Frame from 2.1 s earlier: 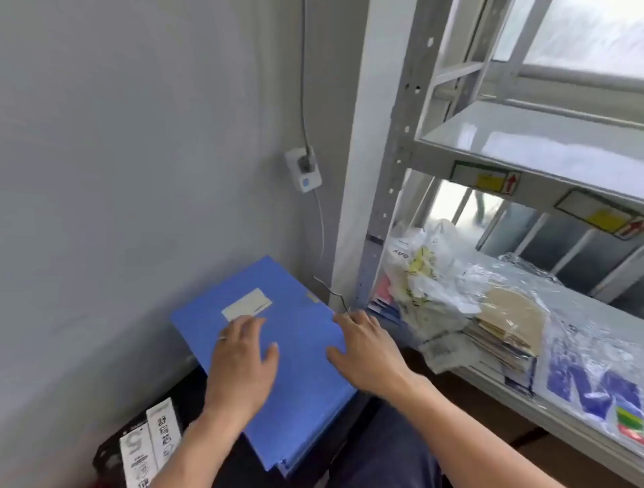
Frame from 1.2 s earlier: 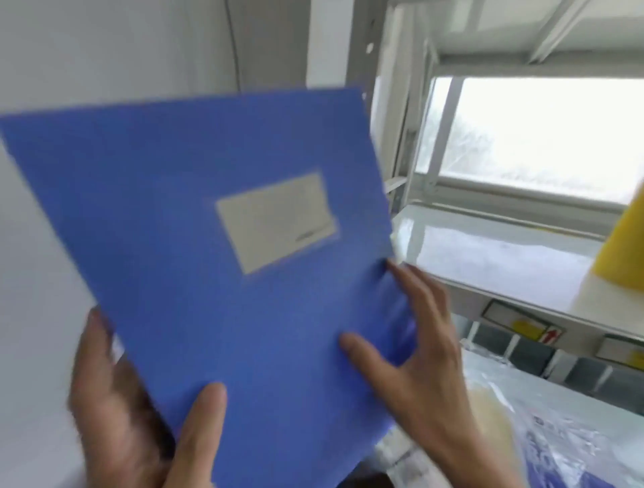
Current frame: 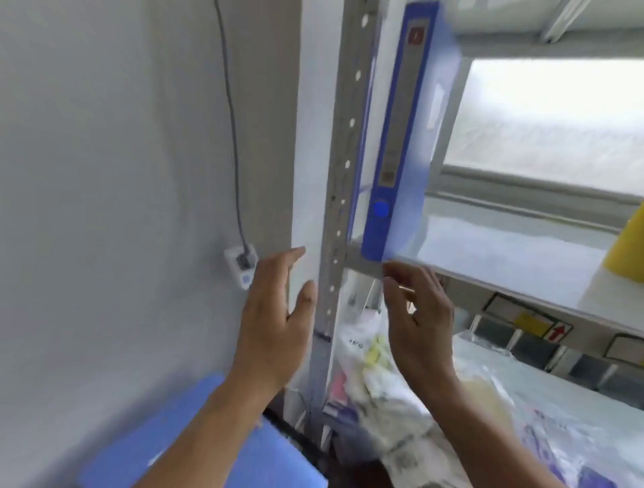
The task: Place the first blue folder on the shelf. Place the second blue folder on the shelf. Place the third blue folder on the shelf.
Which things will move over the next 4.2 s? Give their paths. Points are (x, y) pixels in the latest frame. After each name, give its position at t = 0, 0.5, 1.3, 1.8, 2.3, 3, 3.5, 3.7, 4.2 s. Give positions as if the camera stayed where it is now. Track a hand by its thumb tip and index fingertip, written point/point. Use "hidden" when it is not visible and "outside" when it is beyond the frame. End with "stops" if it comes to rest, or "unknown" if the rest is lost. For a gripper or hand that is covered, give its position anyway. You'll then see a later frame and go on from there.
blue box folder with green logo: (201, 443) outside (217, 293) (537, 95) (492, 134) (470, 143) stops
blue box folder with green logo: hidden hidden hidden hidden hidden (211, 453) outside outside outside
left hand: (310, 282)/(304, 251) outside unknown
right hand: (391, 278)/(383, 265) outside/(270, 430) (386, 436)/(485, 302) (510, 194)/(528, 163) (491, 202)/(496, 190) (479, 266)/(471, 248) outside/(264, 453) outside/(261, 451) outside/(250, 411)

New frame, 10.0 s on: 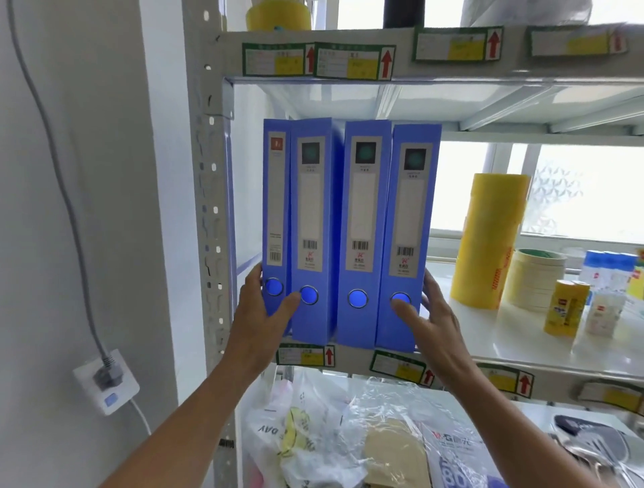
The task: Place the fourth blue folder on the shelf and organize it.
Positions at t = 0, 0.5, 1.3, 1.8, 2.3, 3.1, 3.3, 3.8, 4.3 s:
blue box folder with green logo: (314, 231) (316, 229) (319, 231) (310, 229) (303, 228) stops
blue box folder with green logo: (362, 234) (360, 233) (359, 234) (352, 232) (343, 230) stops
blue box folder with green logo: (408, 237) (406, 236) (405, 237) (397, 236) (384, 233) stops
left hand: (294, 293)/(273, 262) (316, 286)/(271, 257) (315, 285)/(273, 260) (309, 318)/(281, 271) (303, 317)/(280, 267) (280, 320)/(280, 271) (287, 320)/(279, 269) stops
right hand: (393, 298)/(414, 261) (351, 291)/(421, 263) (350, 294)/(405, 263) (348, 318)/(393, 275) (342, 314)/(379, 269) (350, 326)/(379, 272) (352, 326)/(379, 274) (348, 325)/(380, 274) (349, 325)/(384, 272)

